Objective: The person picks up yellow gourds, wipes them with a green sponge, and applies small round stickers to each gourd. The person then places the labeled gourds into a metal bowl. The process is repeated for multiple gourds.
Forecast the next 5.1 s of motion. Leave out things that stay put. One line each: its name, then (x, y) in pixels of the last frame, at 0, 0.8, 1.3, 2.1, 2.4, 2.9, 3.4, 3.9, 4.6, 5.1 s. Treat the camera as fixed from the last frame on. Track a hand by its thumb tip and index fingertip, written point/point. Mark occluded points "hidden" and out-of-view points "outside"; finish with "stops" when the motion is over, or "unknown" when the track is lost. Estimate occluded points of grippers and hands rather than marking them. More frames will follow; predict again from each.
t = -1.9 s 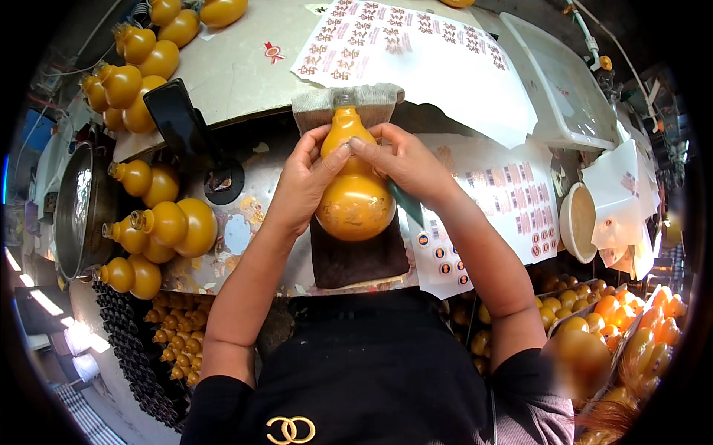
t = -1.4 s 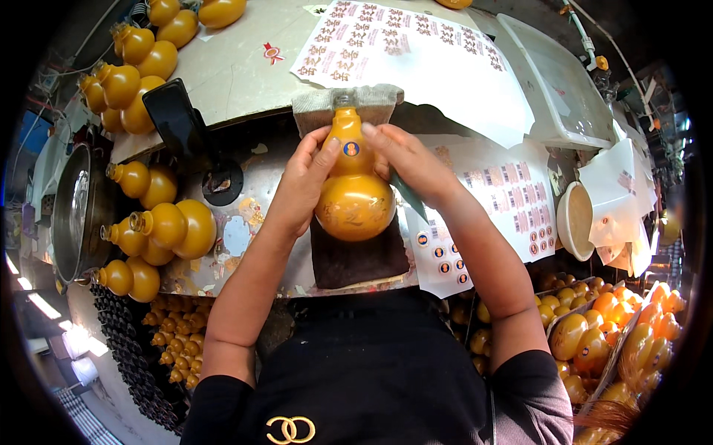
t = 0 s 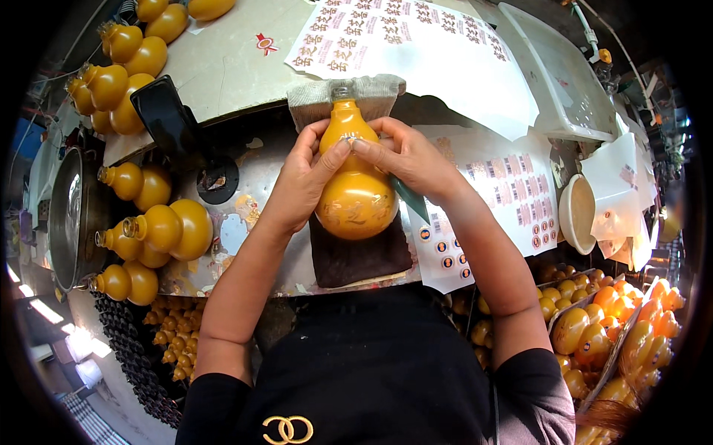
yellow gourd-shaped bottle: (354, 180) (354, 180) (354, 178) (355, 178) (356, 181) (355, 174) (353, 178) (276, 39) outside outside
flat green scraper: (411, 200) (405, 194) (403, 194) (361, 100) (361, 164) (372, 184) (355, 100) (485, 191) (473, 195) (467, 198)
left hand: (344, 140)/(340, 124) (332, 130)/(347, 124) (330, 132)/(345, 123) (345, 148)/(345, 125) (325, 118)/(347, 120) (329, 115)/(346, 122) (318, 113)/(344, 120) outside outside outside
right hand: (357, 144)/(359, 141) (362, 124)/(359, 142) (372, 132)/(364, 142) (367, 112)/(358, 86) (388, 174)/(375, 170) (386, 182)/(377, 169) (362, 104)/(361, 81) (490, 189)/(494, 171) (479, 192)/(481, 180) (471, 195)/(474, 183)

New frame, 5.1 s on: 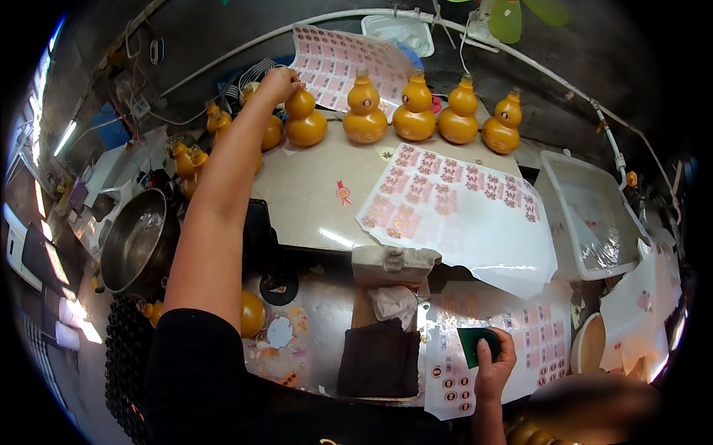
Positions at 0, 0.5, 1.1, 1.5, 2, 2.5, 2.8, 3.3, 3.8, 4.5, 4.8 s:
yellow gourd-shaped bottle: (303, 118) (200, 96) (133, 230) (143, 238) (132, 245) (94, 228) (339, 300) (383, 304) (389, 308) (365, 287) (362, 284)
flat green scraper: (478, 345) (458, 360) (437, 358) (436, 361) (439, 364) (440, 390) (400, 417) (424, 393) (470, 243) (494, 422) (483, 422)
gold lettering decal: (446, 200) (446, 200) (446, 200) (446, 200) (446, 200) (446, 200) (446, 200) (446, 200) (451, 199) (473, 241) (473, 241)
left hand: (302, 86)/(296, 80) (138, 76)/(148, 70) (117, 229)/(116, 225) (132, 249)/(134, 244) (123, 234)/(120, 230) (50, 205)/(56, 201) (343, 243)/(325, 240) (374, 363)/(372, 314) (377, 357)/(374, 321) (376, 347)/(359, 304) (376, 347)/(360, 302)
right hand: (482, 343)/(487, 333) (467, 353)/(467, 341) (446, 351)/(441, 341) (447, 356)/(444, 346) (450, 358)/(448, 347) (450, 351)/(438, 363) (363, 385)/(394, 322) (386, 366)/(410, 313) (463, 204)/(454, 193) (514, 387)/(509, 397) (503, 391)/(494, 402)

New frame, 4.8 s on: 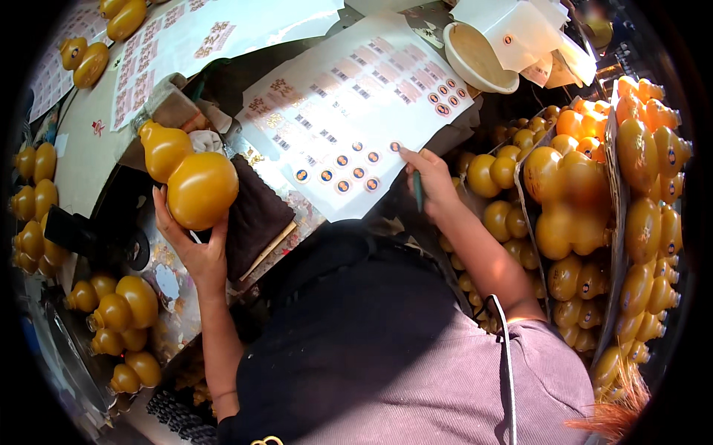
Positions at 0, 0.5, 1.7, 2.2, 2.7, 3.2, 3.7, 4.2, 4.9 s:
flat green scraper: (418, 189) (427, 195) (214, 131) (255, 156) (250, 160) (250, 161) (245, 161) (239, 157) (243, 162)
small round blue sticker: (394, 146) (394, 146) (163, 162) (181, 151) stops
left hand: (223, 210)/(157, 189) (221, 210)/(156, 188) (165, 178)/(149, 158) (164, 157)/(158, 141) (162, 156)/(160, 140) (159, 155)/(158, 141) (158, 154)/(159, 142) (152, 154)/(161, 142) (159, 155)/(166, 143)
right hand: (406, 144)/(410, 162) (417, 152)/(415, 168) (167, 156)/(120, 155) (179, 146)/(200, 136) (174, 150)/(193, 138) (173, 149)/(192, 140) (168, 145)/(190, 142) (167, 132)/(185, 141) (172, 138)/(190, 142)

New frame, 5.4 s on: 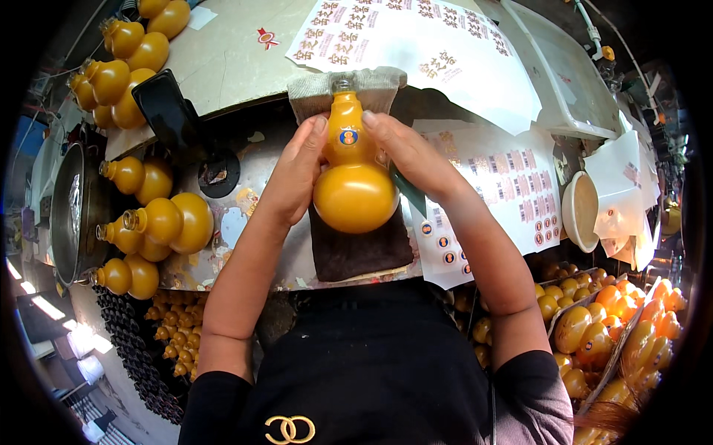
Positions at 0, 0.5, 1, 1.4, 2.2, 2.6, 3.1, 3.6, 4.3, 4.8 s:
flat green scraper: (411, 194) (410, 192) (408, 198) (410, 196) (374, 125) (339, 147) (405, 157) (461, 147) (454, 157) (440, 199)
gold lettering decal: (440, 67) (440, 67) (440, 67) (440, 67) (440, 67) (440, 67) (440, 67) (437, 67) (397, 127) (356, 191)
left hand: (336, 126)/(340, 118) (333, 127)/(343, 119) (339, 120)/(347, 117) (345, 119)/(349, 119) (355, 149)/(341, 114) (320, 143)/(337, 116) (355, 130)/(346, 116) (331, 203)/(306, 136) (365, 235)/(320, 152) (336, 192)/(329, 155)
right hand: (365, 118)/(355, 133) (365, 123)/(355, 139) (356, 135)/(357, 134) (360, 135)/(358, 135) (372, 120)/(370, 102) (378, 154)/(366, 150) (417, 150)/(411, 141) (448, 104)/(454, 72) (453, 105)/(456, 91) (381, 225)/(371, 202)

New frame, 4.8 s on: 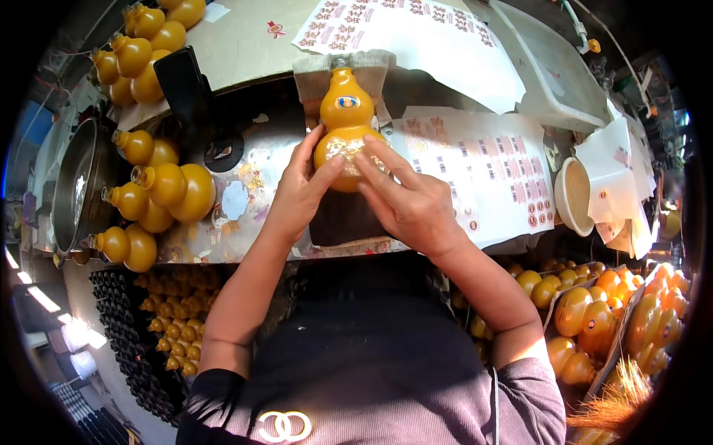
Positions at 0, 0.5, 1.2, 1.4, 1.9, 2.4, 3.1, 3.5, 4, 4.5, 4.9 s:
flat green scraper: (430, 172) (415, 213) (415, 209) (415, 208) (414, 209) (412, 204) (407, 204) (408, 208) (408, 211) (429, 160) (409, 169)
left hand: (332, 153)/(327, 128) (338, 169)/(326, 133) (339, 169)/(324, 131) (340, 174)/(322, 132) (337, 166)/(323, 130) (323, 155)/(321, 130) (328, 150)/(325, 128) (332, 163)/(322, 128) (337, 175)/(321, 130) (327, 160)/(323, 125) (328, 148)/(326, 124)
right hand: (373, 188)/(363, 162) (372, 161)/(379, 141) (375, 163)/(375, 131) (377, 164)/(375, 130) (374, 161)/(377, 135) (383, 149)/(374, 140) (376, 147)/(371, 136) (377, 155)/(376, 133) (370, 173)/(376, 133) (451, 142)/(436, 139) (427, 162)/(419, 149)

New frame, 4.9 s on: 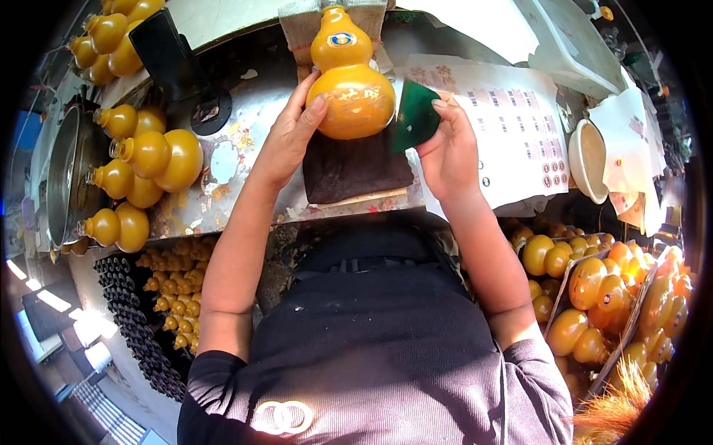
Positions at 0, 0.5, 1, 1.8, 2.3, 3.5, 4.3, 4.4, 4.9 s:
flat green scraper: (416, 116) (390, 130) (430, 133) (413, 133) (417, 150) (420, 149) (391, 109) (380, 106) (397, 100)
gold lettering decal: (352, 97) (348, 101) (351, 102) (353, 107) (349, 107) (346, 106) (344, 104) (338, 104) (351, 102)
left hand: (322, 95)/(319, 73) (335, 107)/(320, 74) (302, 90)/(307, 68) (315, 89)/(325, 81) (316, 105)/(316, 82) (303, 95)/(311, 79) (311, 74)/(326, 68) (311, 75)/(325, 67) (333, 85)/(325, 66)
right hand: (435, 108)/(426, 94) (384, 136)/(407, 114) (450, 98)/(430, 98) (387, 75)/(366, 90) (389, 104)/(375, 89) (395, 91)/(373, 95) (393, 106)/(388, 81) (383, 104)/(375, 78) (391, 95)/(398, 73)

